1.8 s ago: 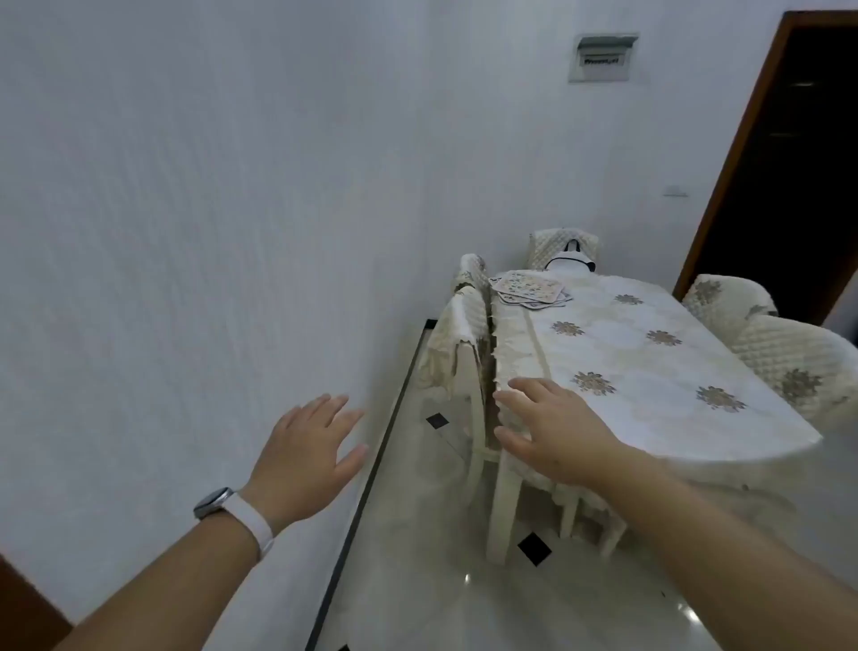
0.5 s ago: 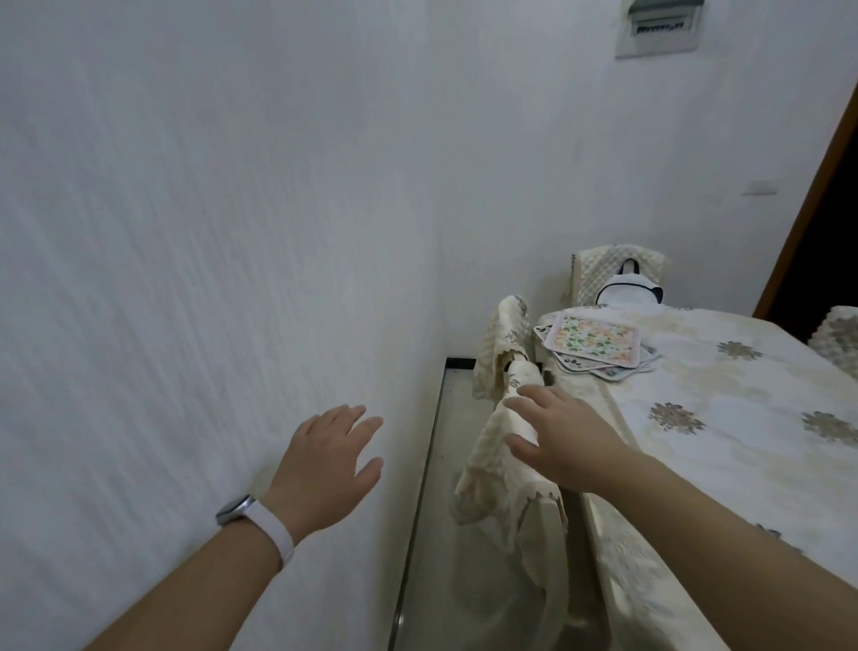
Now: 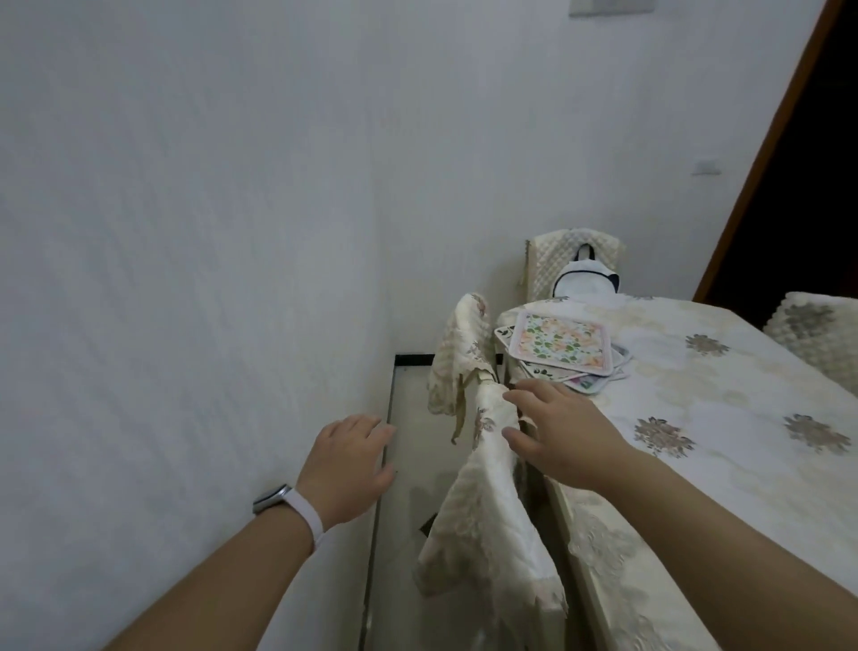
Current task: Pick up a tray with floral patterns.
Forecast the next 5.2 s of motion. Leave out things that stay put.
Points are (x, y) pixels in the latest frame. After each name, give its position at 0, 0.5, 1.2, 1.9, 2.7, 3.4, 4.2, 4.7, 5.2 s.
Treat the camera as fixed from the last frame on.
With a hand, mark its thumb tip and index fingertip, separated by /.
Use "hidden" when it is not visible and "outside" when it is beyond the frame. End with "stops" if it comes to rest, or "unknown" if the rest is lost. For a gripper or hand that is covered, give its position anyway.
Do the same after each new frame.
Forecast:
pink-bordered peach floral tray: (562, 342) (562, 342) (562, 342) (562, 342) (558, 342) (559, 337) (589, 349) (643, 413) (692, 487)
left hand: (387, 470)/(383, 448) (438, 348)/(437, 340) (480, 309)/(482, 304) (515, 313)/(521, 311) (542, 318)/(550, 316) (550, 312)/(553, 308) (567, 318)/(571, 312) (597, 369)/(601, 362) (643, 421)/(651, 413)
right hand: (503, 427)/(503, 391) (538, 364)/(548, 343) (548, 333)/(558, 325) (554, 355)/(567, 355) (551, 348)/(568, 358) (566, 353)/(576, 353) (600, 370)/(614, 370) (661, 447)/(692, 447) (712, 544)/(752, 553)

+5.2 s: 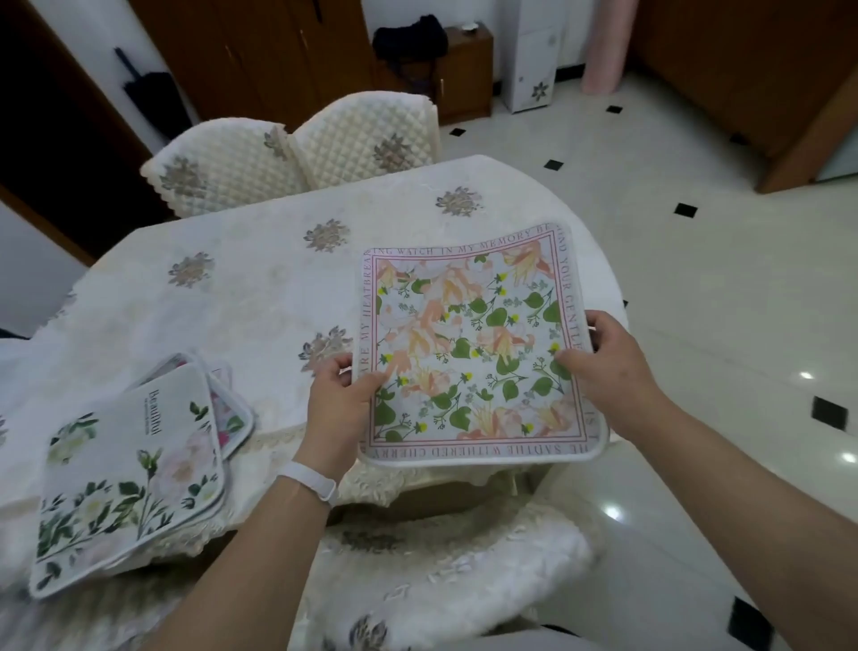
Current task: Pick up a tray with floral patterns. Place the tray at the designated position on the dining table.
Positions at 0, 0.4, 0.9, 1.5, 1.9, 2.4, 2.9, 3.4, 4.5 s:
pink-bordered peach floral tray: (473, 348) (553, 341) (680, 310) (747, 244) (679, 177) (649, 112) (633, 33) (584, 25) (414, 9)
left hand: (384, 372)/(369, 360) (463, 355)/(448, 346) (589, 332)/(571, 325) (658, 272)/(637, 267) (614, 208)/(599, 206) (593, 139)/(583, 136) (591, 61)/(582, 59) (554, 54)/(549, 49) (399, 38)/(394, 40)
right hand: (560, 352)/(563, 322) (647, 353)/(653, 325) (774, 314)/(776, 290) (836, 244)/(836, 223) (751, 170)/(753, 152) (708, 102)/(708, 86) (669, 30)/(672, 12) (613, 21)/(609, 11) (432, 3)/outside

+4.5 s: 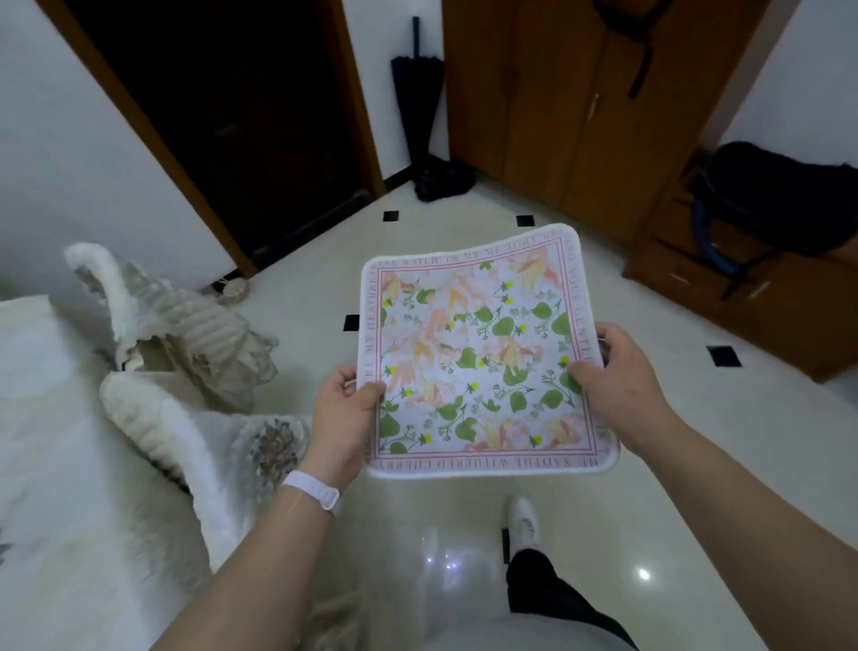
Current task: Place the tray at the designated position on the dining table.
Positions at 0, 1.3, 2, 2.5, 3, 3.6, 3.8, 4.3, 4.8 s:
pink-bordered peach floral tray: (479, 357) (213, 172) (64, 218) (21, 261) outside outside outside (15, 405) (13, 404)
left hand: (381, 385)/(373, 377) (165, 219)/(157, 220) (30, 239)/(22, 243) (13, 258)/(5, 263) outside outside outside (23, 421)/(11, 440) (94, 382)/(44, 428)
right hand: (571, 359)/(573, 335) (257, 140)/(243, 125) (83, 158)/(65, 149) (18, 201)/outside outside outside outside outside (68, 334)/(24, 353)

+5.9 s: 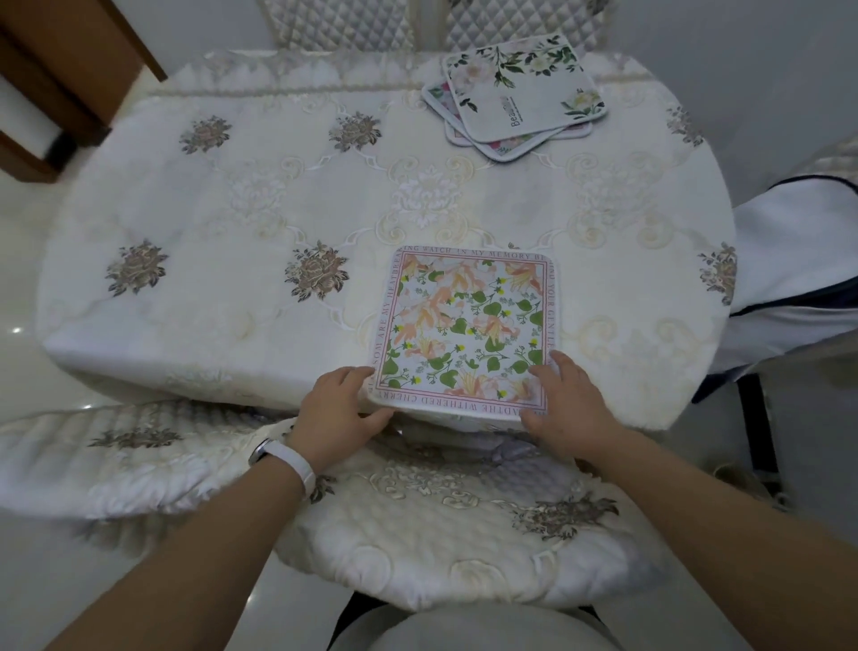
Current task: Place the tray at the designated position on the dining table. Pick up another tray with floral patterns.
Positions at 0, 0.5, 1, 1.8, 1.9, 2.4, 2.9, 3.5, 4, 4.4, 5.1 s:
pink-bordered peach floral tray: (466, 332) (469, 306) stops
left hand: (389, 410)/(370, 372) (280, 468)/(265, 440) outside outside outside outside outside outside outside outside outside
right hand: (522, 411)/(533, 367) (404, 395)/(396, 366) (136, 510)/(160, 464) outside outside outside outside outside outside outside outside

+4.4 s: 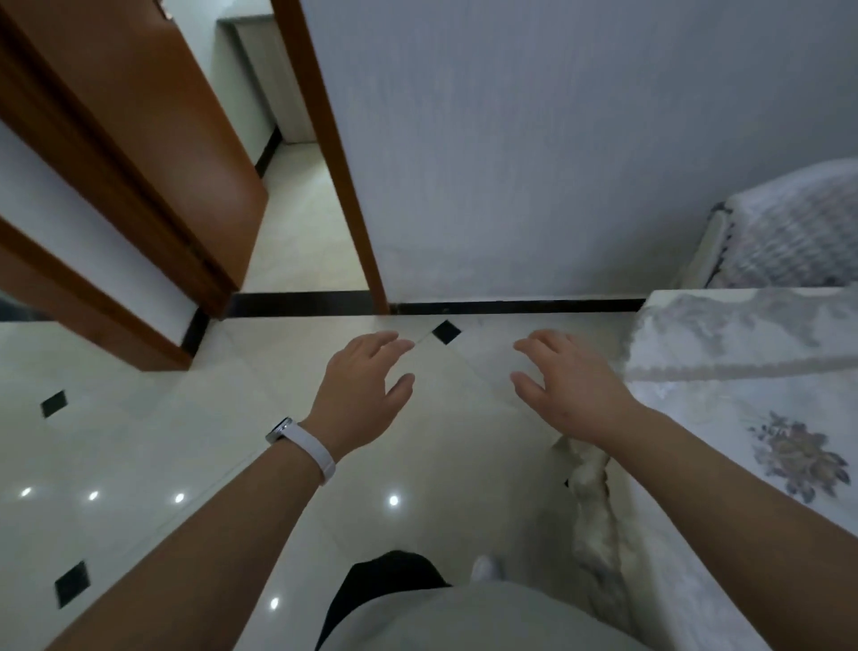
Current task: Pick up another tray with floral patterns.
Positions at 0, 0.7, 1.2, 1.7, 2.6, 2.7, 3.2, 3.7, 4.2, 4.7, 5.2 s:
left hand: (408, 373)/(408, 342) (445, 182)/(451, 177) (521, 137)/(529, 136) (636, 102)/(639, 102) (819, 95)/(829, 100) (840, 104)/(853, 108) outside outside outside outside outside
right hand: (515, 372)/(519, 343) (520, 208)/(535, 197) (597, 163)/(614, 157) (694, 123)/(708, 123) (854, 111)/outside outside outside outside outside outside outside

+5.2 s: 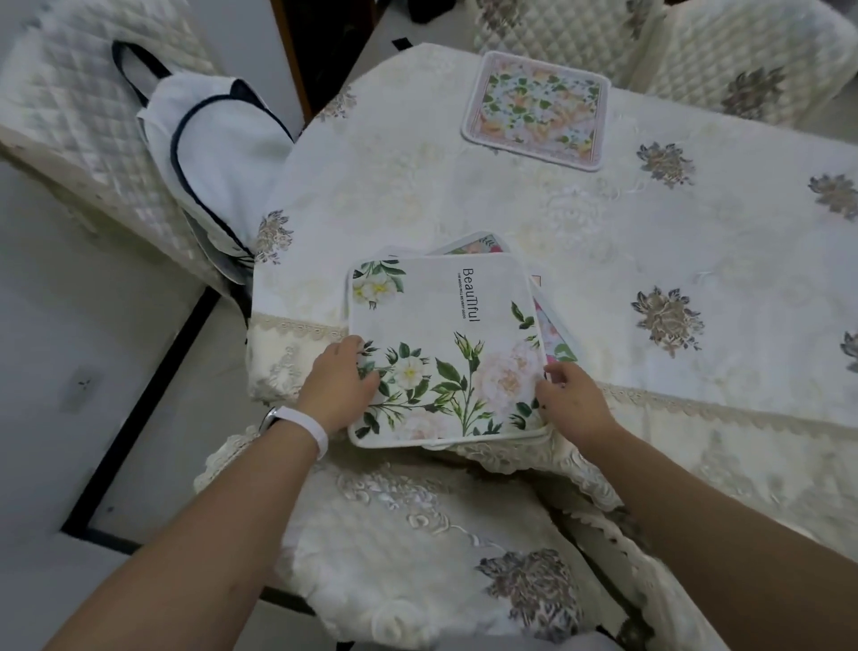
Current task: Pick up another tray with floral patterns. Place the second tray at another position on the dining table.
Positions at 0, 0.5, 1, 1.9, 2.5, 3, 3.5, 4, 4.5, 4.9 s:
white floral tray labeled Beautiful: (446, 349) (458, 350) (491, 347) (574, 388) (590, 393) (664, 421) (744, 426) (806, 438) (763, 436) (735, 429)
blue tray with pink roses: (556, 342) (556, 342) (402, 279) (423, 320) stops
left hand: (374, 370)/(360, 340) (371, 380)/(357, 337) (447, 404)/(422, 363) (514, 346)/(505, 316) (524, 363)/(511, 323) (587, 387)/(596, 347) (682, 420)/(676, 381) (777, 438)/(760, 400) (723, 428)/(721, 398) (685, 415)/(689, 385)
right hand: (541, 380)/(545, 365) (540, 404)/(542, 398) (537, 420)/(544, 397) (673, 436)/(670, 422) (698, 431)/(703, 405) (795, 478)/(808, 451) outside outside outside outside

